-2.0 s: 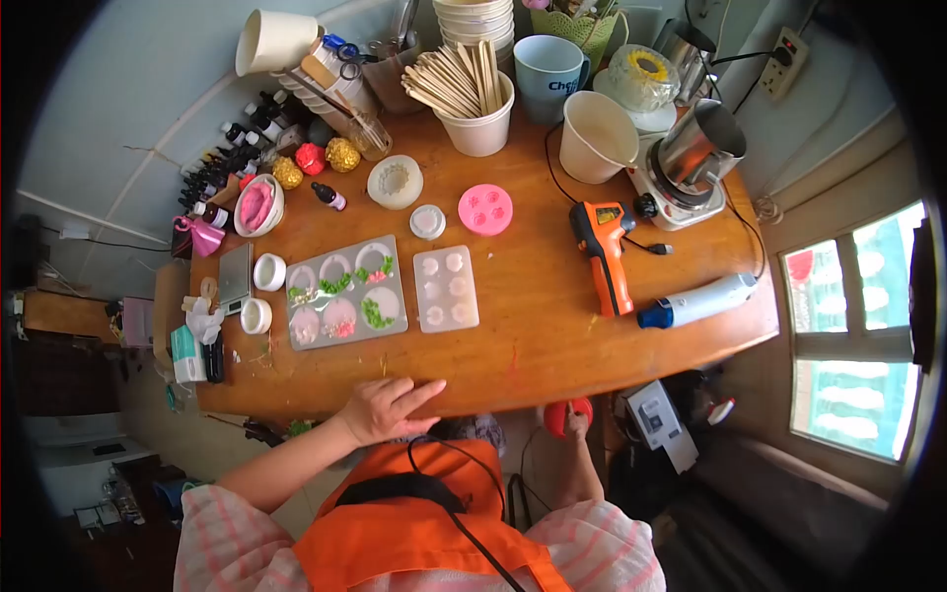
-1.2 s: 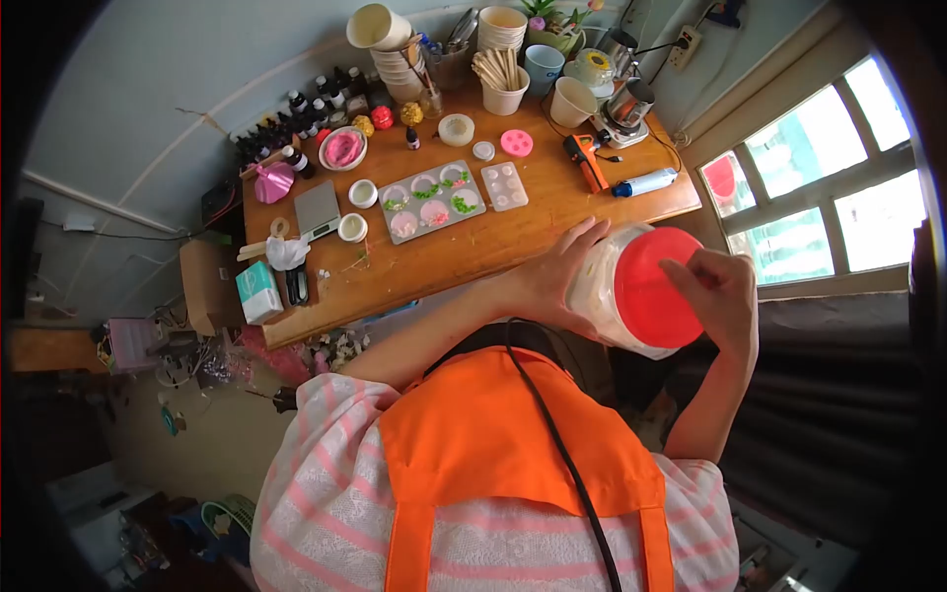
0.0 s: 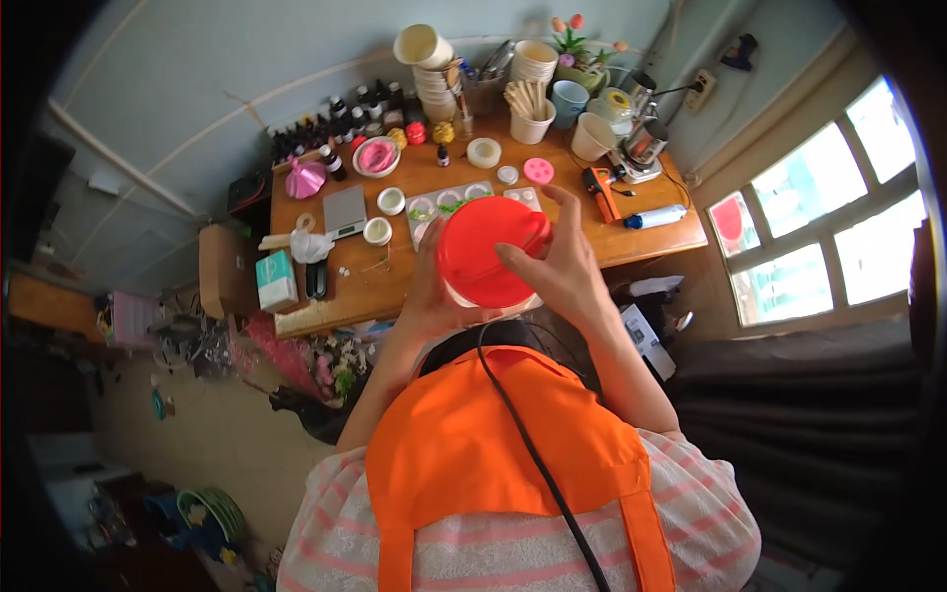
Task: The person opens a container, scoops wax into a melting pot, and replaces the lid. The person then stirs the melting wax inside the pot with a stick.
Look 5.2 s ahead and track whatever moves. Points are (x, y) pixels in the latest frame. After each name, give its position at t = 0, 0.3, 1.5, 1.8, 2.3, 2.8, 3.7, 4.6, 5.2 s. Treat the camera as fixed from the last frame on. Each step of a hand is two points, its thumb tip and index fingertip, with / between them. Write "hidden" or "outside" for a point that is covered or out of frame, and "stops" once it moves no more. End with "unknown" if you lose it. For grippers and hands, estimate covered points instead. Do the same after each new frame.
clear plastic wax jar: (491, 275) (482, 269) (499, 276) (500, 261) (510, 249) (494, 260) (488, 260) (486, 244) (479, 252)
red jar lid: (493, 252) (490, 245) (499, 256) (592, 147) (584, 230) stops
left hand: (496, 314)/(448, 219) (498, 308)/(446, 220) (497, 316)/(461, 223) (494, 310)/(447, 216) (506, 305)/(456, 207) (483, 319)/(434, 235) (473, 325)/(430, 239) (494, 297)/(444, 212) (493, 311)/(441, 218)
right hand: (506, 247)/(546, 193) (511, 237)/(518, 188) (491, 256)/(485, 248) (603, 135)/(602, 126) (580, 216)/(586, 214) (615, 170)/(614, 170) (619, 166)/(618, 171) (512, 228)/(500, 225) (480, 270)/(459, 250)

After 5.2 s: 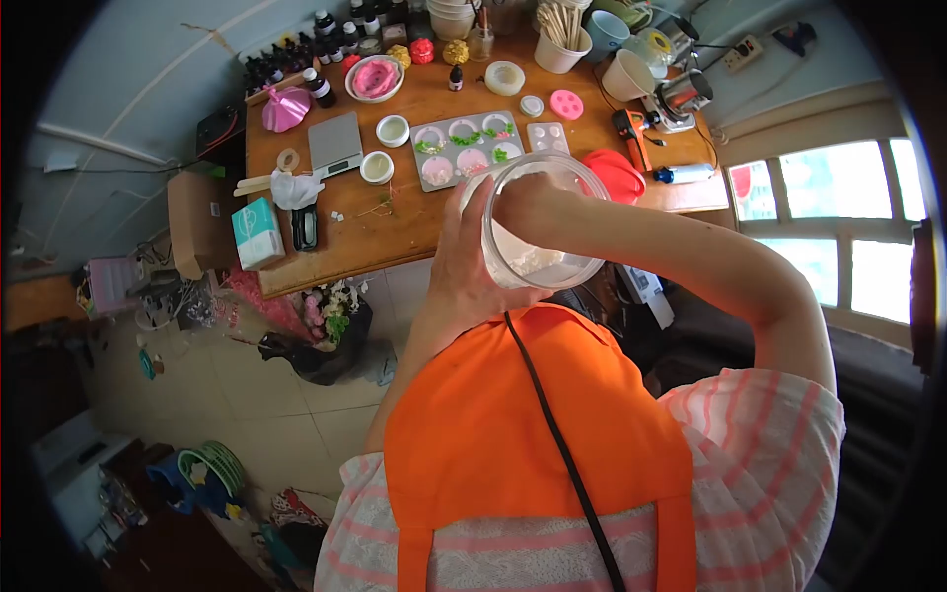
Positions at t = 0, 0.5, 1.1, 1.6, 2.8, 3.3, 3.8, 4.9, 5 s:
clear plastic wax jar: (536, 225) (541, 227) (545, 231) (545, 234) (550, 236) (549, 255) (549, 234) (551, 211) (552, 207)
white plastic scoop: hidden hidden hidden hidden hidden hidden (549, 226) (577, 179) (585, 176)
left hand: (543, 296)/(489, 178) (550, 301)/(496, 187) (551, 303)/(495, 189) (552, 305)/(495, 192) (549, 307)/(501, 191) (553, 328)/(503, 218) (554, 305)/(499, 186) (560, 279)/(482, 174) (566, 277)/(485, 173)
right hand: (517, 230)/(490, 203) (550, 228)/(538, 209) (519, 227)/(516, 223) (535, 227)/(531, 213) (531, 235)/(528, 222) (497, 236)/(483, 222) (585, 206)/(570, 189) (607, 148)/(593, 132) (613, 142)/(597, 125)

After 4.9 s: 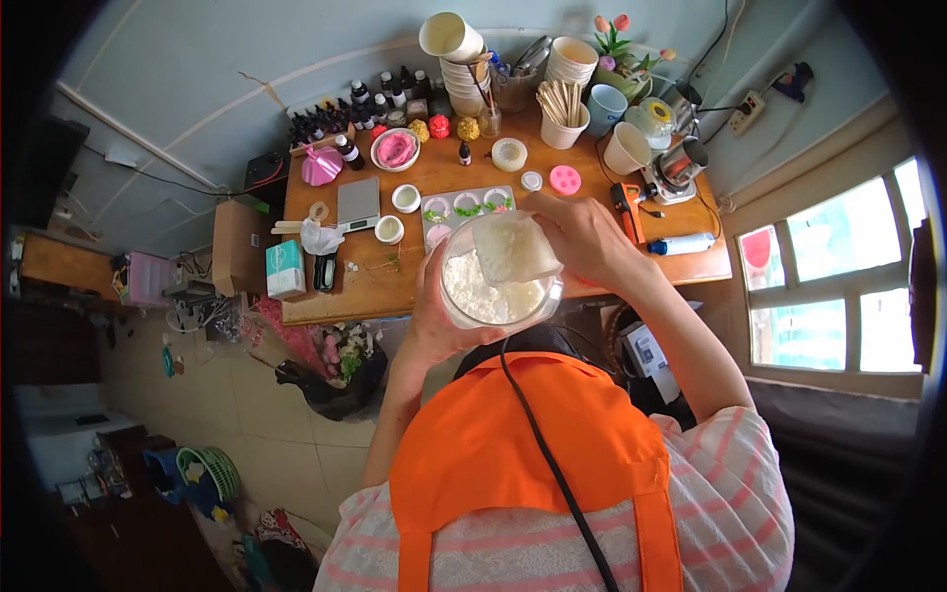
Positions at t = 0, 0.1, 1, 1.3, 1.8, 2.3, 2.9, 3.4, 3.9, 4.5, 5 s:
clear plastic wax jar: (499, 277) (499, 273) (498, 273) (494, 278) (493, 277) (501, 269) (490, 281) (495, 280) (463, 300) (466, 304) (470, 307)
red jar lid: (586, 281) (586, 281) (586, 281) (586, 281) (586, 281) (586, 281) (586, 281) (599, 263) (466, 294) (466, 290) (450, 304)
white plastic scoop: (515, 249) (519, 246) (715, 157) (710, 153) (704, 149) (715, 159) (476, 264) (478, 276) hidden hidden hidden
right hand: (542, 221)/(532, 208) (545, 215)/(533, 201) (733, 150)/(725, 141) (714, 138)/(713, 128) (699, 136)/(704, 125) (729, 158)/(725, 153) (495, 266)/(492, 256) (603, 254)/(610, 248) (505, 278)/(497, 266) (497, 243)/(492, 225) (494, 305)/(496, 268)

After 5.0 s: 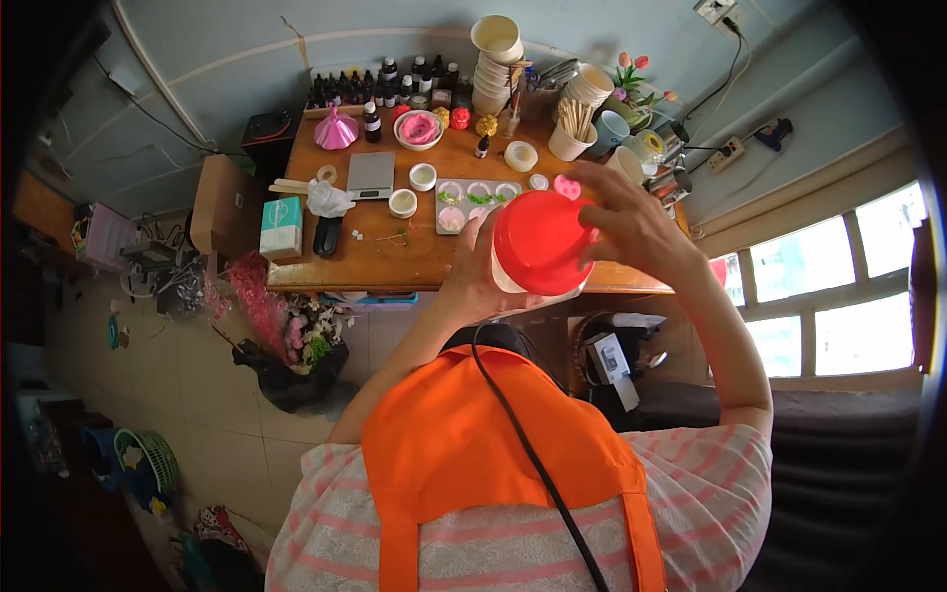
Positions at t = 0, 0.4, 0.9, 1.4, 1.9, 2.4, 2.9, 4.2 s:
clear plastic wax jar: (527, 263) (538, 273) (631, 299) (585, 337) hidden hidden hidden hidden
red jar lid: (545, 243) (557, 258) (659, 316) (588, 345) hidden hidden hidden hidden
left hand: (538, 306)/(509, 211) (544, 320)/(537, 224) (562, 309)/(567, 254) (540, 289)/(565, 269) (542, 286)/(559, 269) (540, 284)/(550, 273) (545, 283)/(559, 267) (537, 246)/(532, 245)
right hand: (576, 251)/(588, 216) (558, 276)/(585, 261) (670, 305)/(693, 327) (588, 351)/(593, 347) (536, 308)/(537, 306) (524, 401)/(526, 395) (541, 381)/(541, 383) (687, 190)/(688, 185)

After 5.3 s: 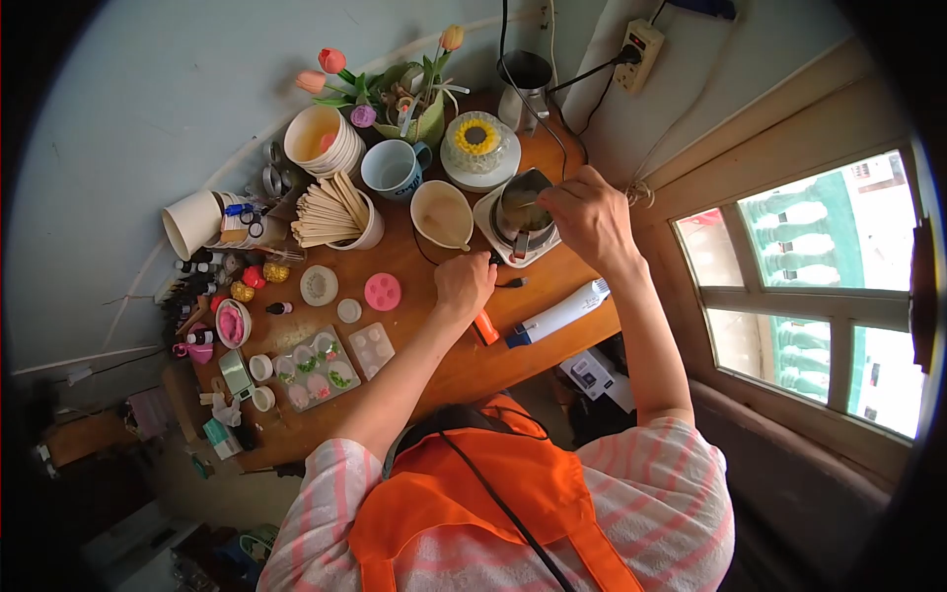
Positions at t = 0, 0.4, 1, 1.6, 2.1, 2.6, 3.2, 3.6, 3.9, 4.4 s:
left hand: (492, 264)/(483, 263) (495, 266)/(486, 257) (368, 409)/(360, 412) (364, 439)/(333, 426) stops
right hand: (551, 205)/(549, 200) (544, 203)/(541, 197) (547, 193)/(548, 190) (545, 203)/(544, 198) (548, 203)/(549, 200) (547, 208)/(548, 203) (550, 201)/(549, 198) (551, 203)/(549, 200) (542, 195)/(541, 191) (531, 214)/(531, 210)

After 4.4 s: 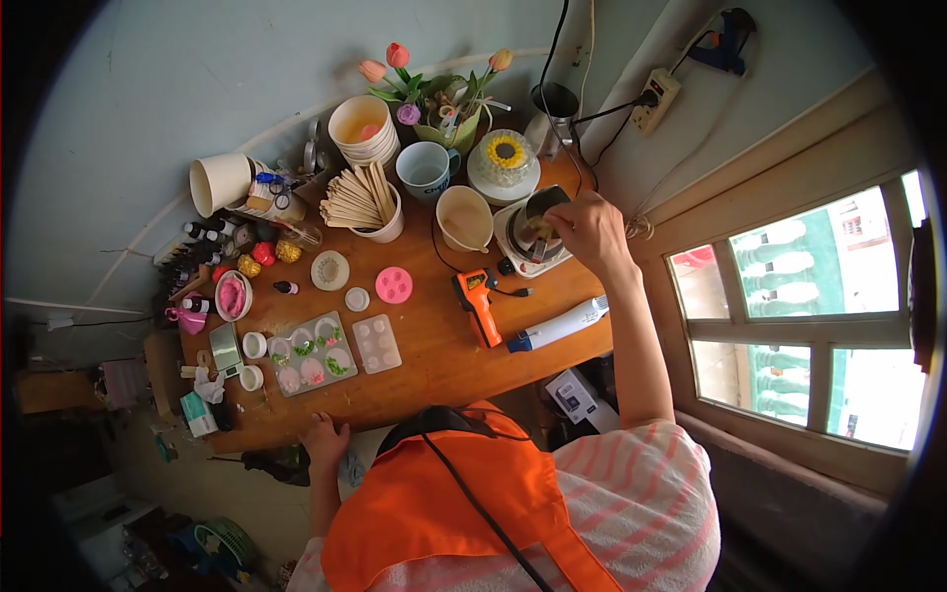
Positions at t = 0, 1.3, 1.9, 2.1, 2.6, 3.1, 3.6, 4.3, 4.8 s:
right hand: (555, 222)/(554, 218) (560, 209)/(561, 208) (560, 218)/(561, 216) (569, 206)/(570, 205) (562, 218)/(563, 216) (565, 206)/(568, 202) (566, 223)/(568, 222) (560, 208)/(559, 203) (559, 214)/(556, 208)

